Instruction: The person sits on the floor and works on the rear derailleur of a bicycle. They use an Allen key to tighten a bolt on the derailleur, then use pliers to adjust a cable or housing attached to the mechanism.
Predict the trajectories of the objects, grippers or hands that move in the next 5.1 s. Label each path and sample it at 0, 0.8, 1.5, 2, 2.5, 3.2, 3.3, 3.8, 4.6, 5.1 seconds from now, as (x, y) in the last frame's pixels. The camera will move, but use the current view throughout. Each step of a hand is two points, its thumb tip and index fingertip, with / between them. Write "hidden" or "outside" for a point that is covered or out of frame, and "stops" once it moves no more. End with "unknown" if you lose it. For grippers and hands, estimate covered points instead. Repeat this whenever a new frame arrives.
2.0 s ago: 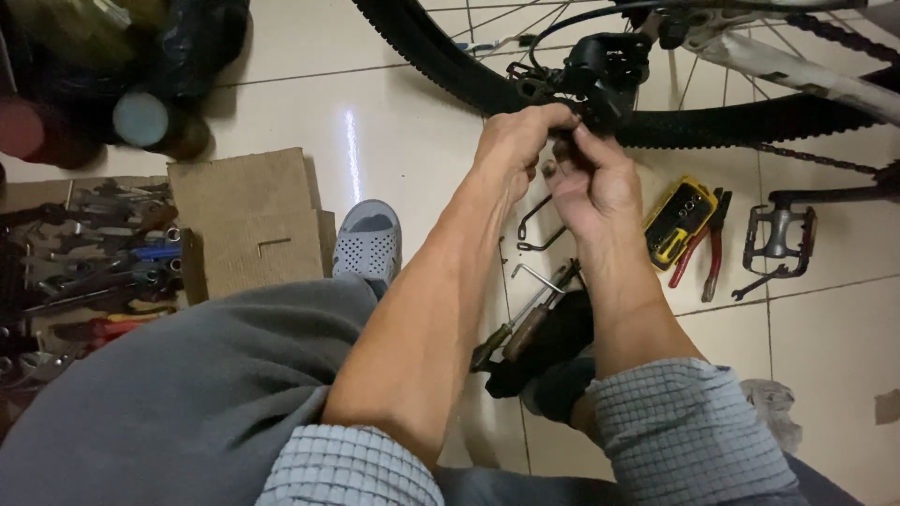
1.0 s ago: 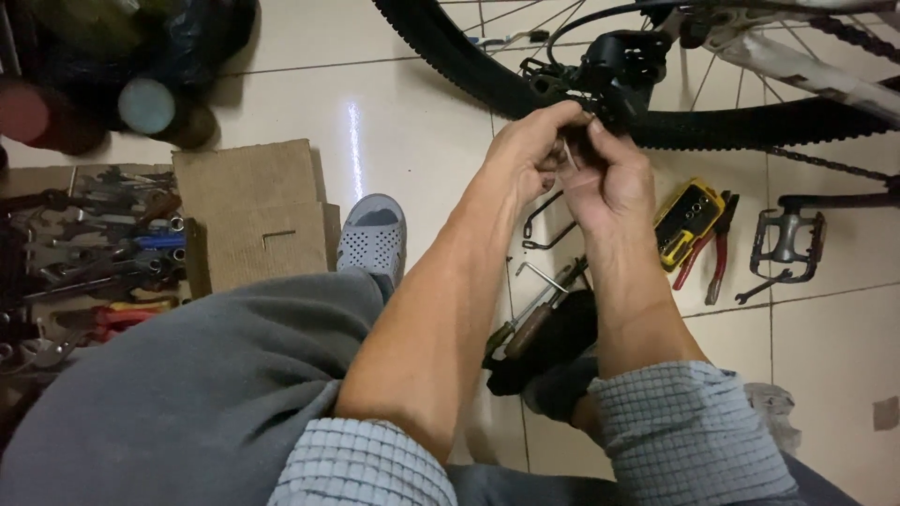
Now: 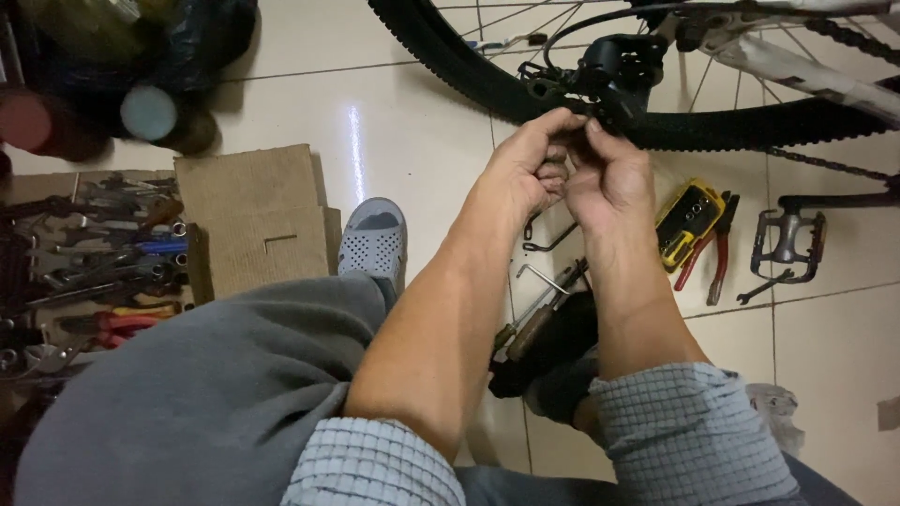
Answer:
left hand: (588, 121)/(575, 129) (586, 121)/(563, 134) (591, 115)/(580, 102) (590, 111)/(594, 111) (588, 114)/(592, 117) (589, 115)/(589, 107) (587, 119)/(592, 114) (583, 117)/(558, 126) (582, 119)/(581, 128) (581, 111)/(572, 111)

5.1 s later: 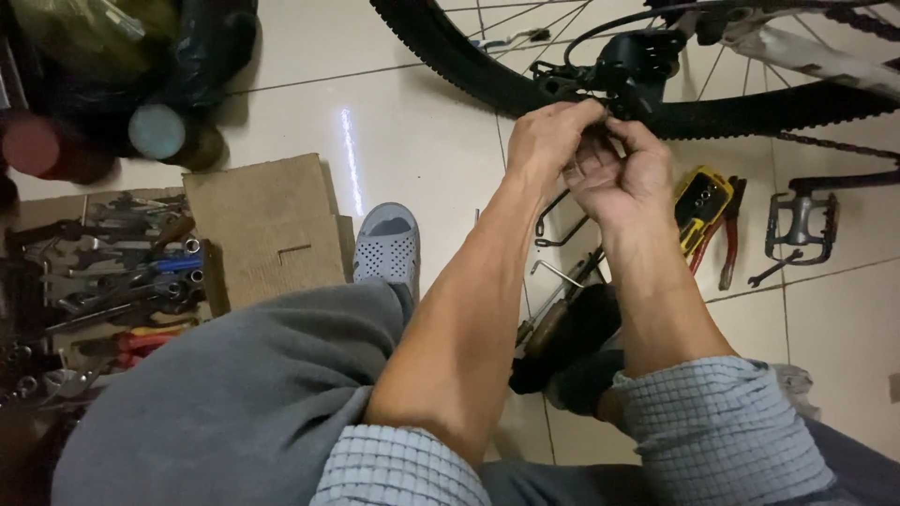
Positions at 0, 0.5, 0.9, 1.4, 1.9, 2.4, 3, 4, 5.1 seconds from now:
small silver coil spring: (591, 138) (592, 141) (593, 142) (594, 150) (611, 136) (609, 139) (601, 145) (588, 145) (591, 147)
left hand: (598, 109)/(585, 109) (609, 111)/(589, 107) (618, 114)/(606, 104) (612, 111)/(597, 107) (612, 114)/(596, 110) (611, 115)/(598, 108) (609, 112)/(595, 106) (610, 114)/(601, 103) (621, 118)/(610, 108)
right hand: (608, 120)/(605, 118) (605, 118)/(603, 116) (605, 117)/(602, 117) (604, 119)/(612, 116) (622, 130)/(632, 118) (622, 134)/(627, 124) (611, 140)/(616, 126) (603, 116)/(613, 123) (597, 129)/(602, 119)

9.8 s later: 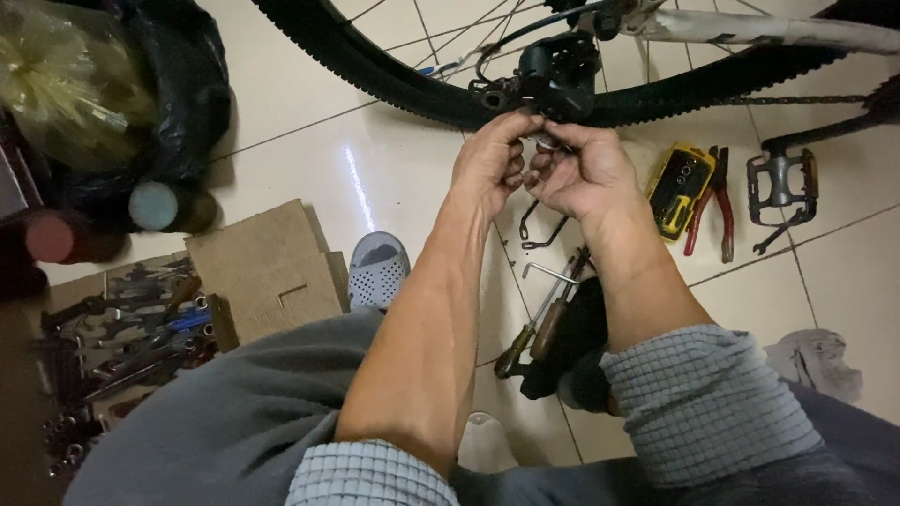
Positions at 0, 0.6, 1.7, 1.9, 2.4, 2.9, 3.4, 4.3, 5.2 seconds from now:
small dark metal tube: hidden hidden hidden hidden hidden (452, 179) hidden hidden (546, 165)
left hand: (541, 123)/(532, 119) (540, 123)/(536, 123) (463, 268)/(469, 253) (462, 266)/(465, 257) (448, 267)/(444, 258) (471, 169)/(468, 175) (543, 131)/(542, 113) (544, 115)/(534, 110) (549, 121)/(543, 114)
right hand: (545, 128)/(541, 125) (543, 126)/(548, 129) (537, 133)/(548, 138) (539, 129)/(553, 132) (545, 128)/(561, 141) (538, 124)/(554, 136) (539, 126)/(540, 127) (558, 129)/(562, 116) (557, 134)/(559, 132)

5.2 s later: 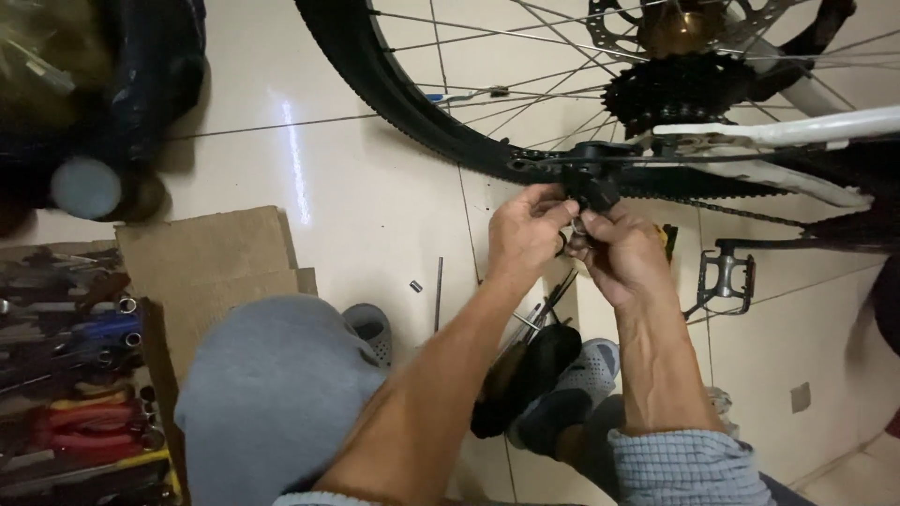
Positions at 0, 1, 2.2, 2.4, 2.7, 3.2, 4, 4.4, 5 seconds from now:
small dark metal tube: (561, 242) hidden (565, 224) (563, 225) (561, 230) (558, 225) (551, 227) (549, 227) hidden
right hand: (578, 216)/(579, 213) (582, 215)/(580, 205) (595, 225)/(607, 197) (597, 227)/(607, 195) (601, 228)/(609, 200) (595, 224)/(605, 197) (588, 218)/(584, 209) stops

